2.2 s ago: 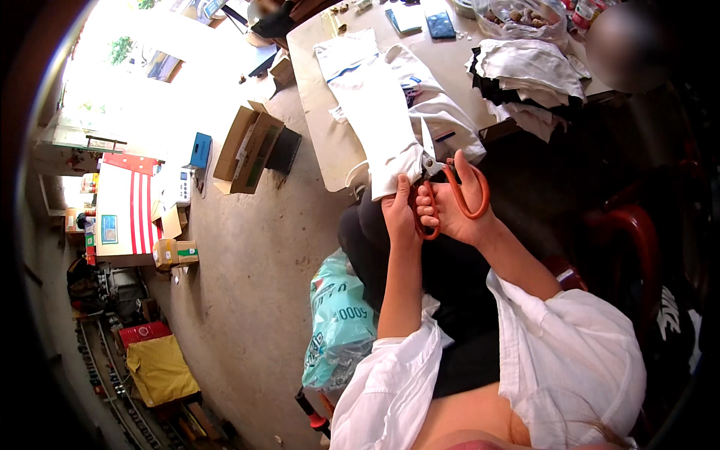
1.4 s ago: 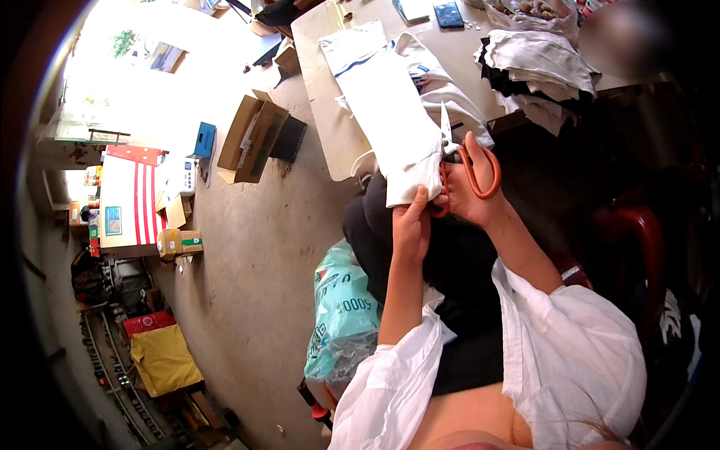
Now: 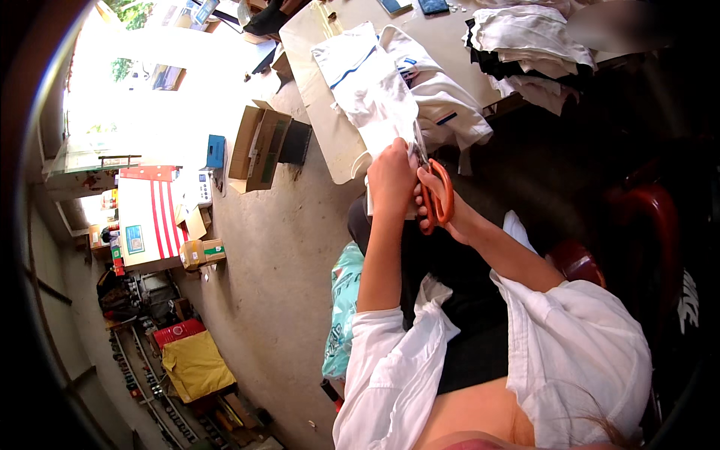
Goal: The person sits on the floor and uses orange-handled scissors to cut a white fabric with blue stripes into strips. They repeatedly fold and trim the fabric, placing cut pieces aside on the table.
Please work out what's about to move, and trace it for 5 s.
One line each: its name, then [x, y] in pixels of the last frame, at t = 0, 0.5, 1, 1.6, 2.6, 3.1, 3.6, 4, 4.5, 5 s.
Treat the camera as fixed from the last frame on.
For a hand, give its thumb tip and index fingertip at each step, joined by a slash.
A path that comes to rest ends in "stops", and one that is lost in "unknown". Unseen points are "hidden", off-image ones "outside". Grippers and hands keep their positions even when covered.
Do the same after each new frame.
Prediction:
orange-handled scissors: [430, 180] [433, 172] [441, 170] [439, 158] [437, 138] [443, 127] [436, 114] [453, 94] [424, 37] [397, 33]
white fabric with blue stripe: [375, 99] [372, 103] [378, 111] [381, 121] [388, 133] [390, 140] [388, 147] [393, 153] [412, 139] [415, 153]
left hand: [408, 159]/[402, 151] [412, 165]/[411, 165] [413, 176]/[412, 176] [404, 201]/[401, 199] [420, 236]/[416, 232] [415, 239]/[411, 239] [434, 240]/[437, 238] [450, 250]/[441, 248] [420, 249]/[392, 237] [416, 280]/[411, 262]
right hand: [424, 167]/[416, 194] [443, 156]/[419, 192] [438, 153]/[430, 183] [441, 144]/[430, 178] [440, 126]/[431, 156] [434, 124]/[447, 143] [423, 109]/[441, 124] [431, 84]/[449, 94] [407, 54]/[420, 55] [389, 51]/[393, 48]

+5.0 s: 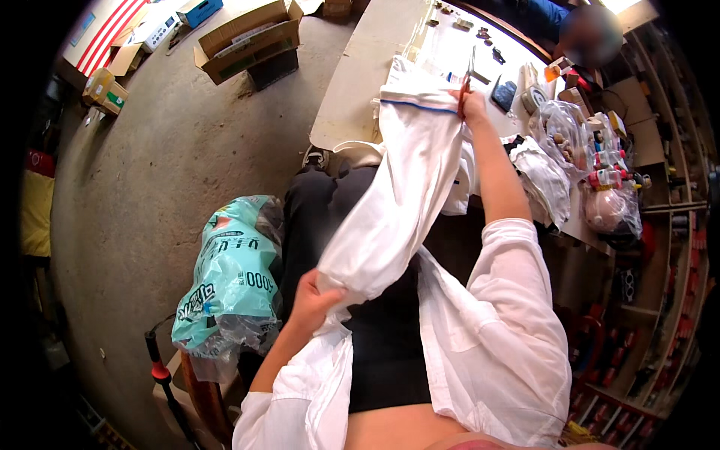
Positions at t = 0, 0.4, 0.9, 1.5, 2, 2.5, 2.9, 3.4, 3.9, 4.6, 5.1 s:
orange-handled scissors: [466, 88] [551, 77] [480, 162] [469, 198] [431, 226] [433, 190] [428, 190] [433, 182] [439, 188] [450, 170] [454, 176]
white fabric with blue stripe: [405, 180] [386, 77] [407, 128] [420, 120] [409, 130] [407, 126] [408, 126] [408, 128] [407, 127] stops
left hand: [341, 291]/[341, 269] [245, 95]/[242, 85] [383, 125]/[391, 127] [415, 134]/[412, 134] [424, 149]/[416, 149] [424, 150]/[419, 151] [423, 152]/[421, 153] [425, 152]/[422, 153] [430, 154]/[426, 155] [436, 157]/[431, 159] [435, 137]/[435, 142]
right hand: [446, 90]/[449, 91] [522, 67]/[525, 76] [467, 152]/[472, 158] [460, 191]/[459, 198] [427, 223]/[418, 233] [425, 188]/[420, 197] [419, 186]/[417, 191] [428, 173]/[422, 194] [437, 179]/[434, 202] [450, 159]/[448, 186] [456, 167]/[444, 190]

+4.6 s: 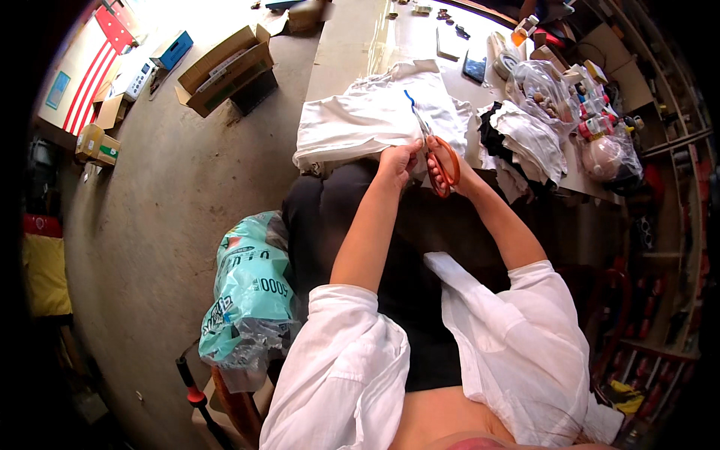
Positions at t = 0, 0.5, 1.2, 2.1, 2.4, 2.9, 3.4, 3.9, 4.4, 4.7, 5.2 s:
orange-handled scissors: [434, 148] [439, 153] [439, 148] [438, 135] [439, 139] [429, 132] [425, 131] [438, 121] [439, 118] [438, 119] [427, 116]
left hand: [420, 140]/[415, 143] [414, 121]/[416, 126] [420, 125]/[423, 129] [425, 128]/[425, 128] [410, 107]/[414, 114] [402, 106]/[413, 108] [398, 109]/[409, 110] [402, 108]/[410, 116] [398, 102]/[405, 104] [397, 103]/[405, 107] [403, 105]/[414, 107]
right hand: [431, 137]/[435, 164] [439, 144]/[433, 168] [439, 135]/[439, 162] [432, 119]/[440, 147] [434, 126]/[443, 152] [425, 116]/[430, 144] [421, 122]/[420, 136] [436, 110]/[436, 137] [432, 95]/[435, 133] [432, 101]/[434, 137] [419, 100]/[431, 129]

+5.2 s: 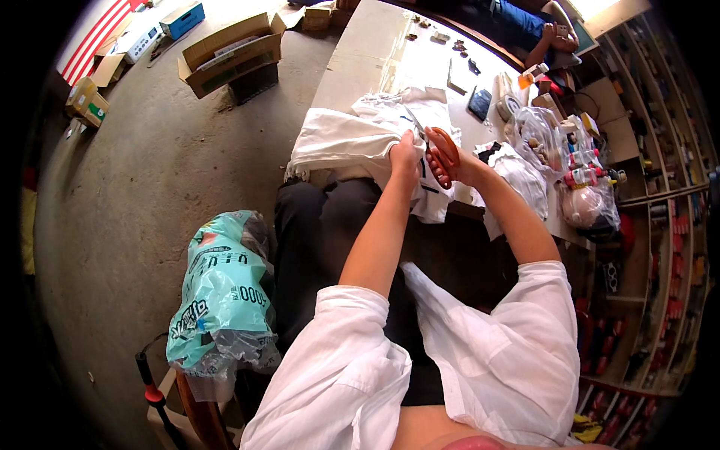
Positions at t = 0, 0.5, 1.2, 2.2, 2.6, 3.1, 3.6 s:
orange-handled scissors: [433, 146] [450, 153] [441, 163] [441, 159] [450, 152] [491, 186] [480, 204]
white fabric with blue stripe: [380, 133] [381, 134] [383, 131] [383, 140] [394, 150] [450, 169] [462, 194]
left hand: [409, 130]/[418, 133] [416, 134]/[425, 136] [410, 132]/[420, 136] [416, 146]/[424, 163] [413, 150]/[418, 157] [455, 171]/[456, 169] [459, 163]/[460, 155]
right hand: [429, 130]/[434, 159] [445, 143]/[448, 167] [438, 150]/[433, 173] [443, 138]/[431, 165] [451, 130]/[447, 153] [476, 175]/[478, 188] [476, 192]/[473, 188]

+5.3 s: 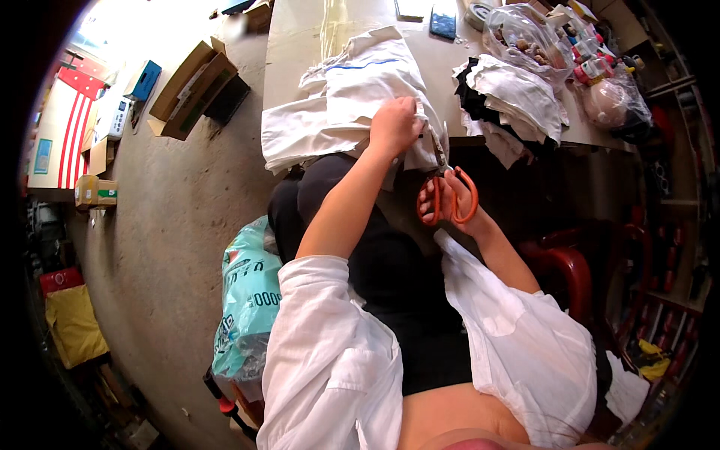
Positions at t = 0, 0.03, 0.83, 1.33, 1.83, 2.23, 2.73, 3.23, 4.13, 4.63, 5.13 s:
left hand: [421, 118]/[412, 112] [420, 116]/[411, 112] [414, 115]/[412, 112] [421, 121]/[428, 145] [424, 123]/[423, 126] [430, 135]/[429, 139] [428, 133]/[428, 138] [428, 135]/[431, 141] [423, 128]/[425, 126] [429, 136]/[428, 135] [428, 131]/[428, 130]
right hand: [448, 169]/[433, 189] [446, 170]/[433, 189] [445, 157]/[429, 180] [436, 162]/[432, 185] [449, 159]/[428, 184] [474, 150]/[452, 183] [466, 152]/[447, 186] [463, 152]/[449, 185] [447, 160]/[420, 186] [457, 145]/[440, 177] [465, 155]/[413, 178]

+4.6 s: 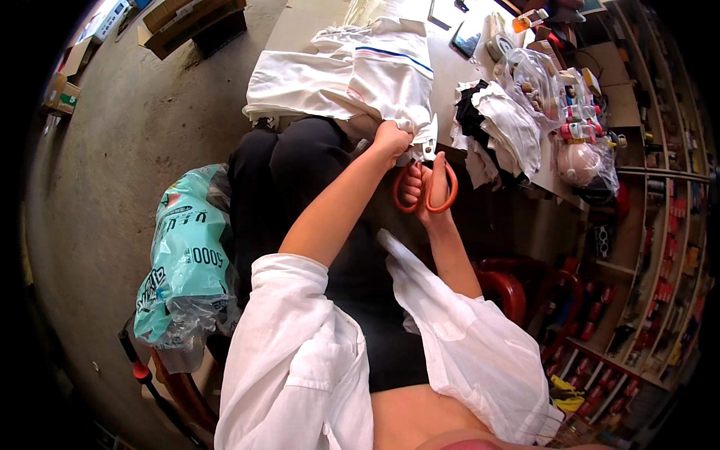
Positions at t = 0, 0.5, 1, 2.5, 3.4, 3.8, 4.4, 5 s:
white fabric with blue stripe: [391, 81] [393, 81] [394, 82] [422, 96] [422, 96] [390, 86] stops
left hand: [415, 135]/[413, 134] [418, 130]/[417, 129] [417, 133]/[421, 127] [303, 365]/[516, 315] [403, 89]/[409, 28] [404, 150]/[415, 130] [409, 136]/[413, 131] [411, 157]/[413, 154]
right hand: [446, 152]/[419, 176] [455, 164]/[395, 169] [450, 156]/[421, 182] [431, 157]/[408, 178] [431, 157]/[409, 179] [433, 160]/[408, 178] [451, 158]/[415, 173] [461, 159]/[416, 176]

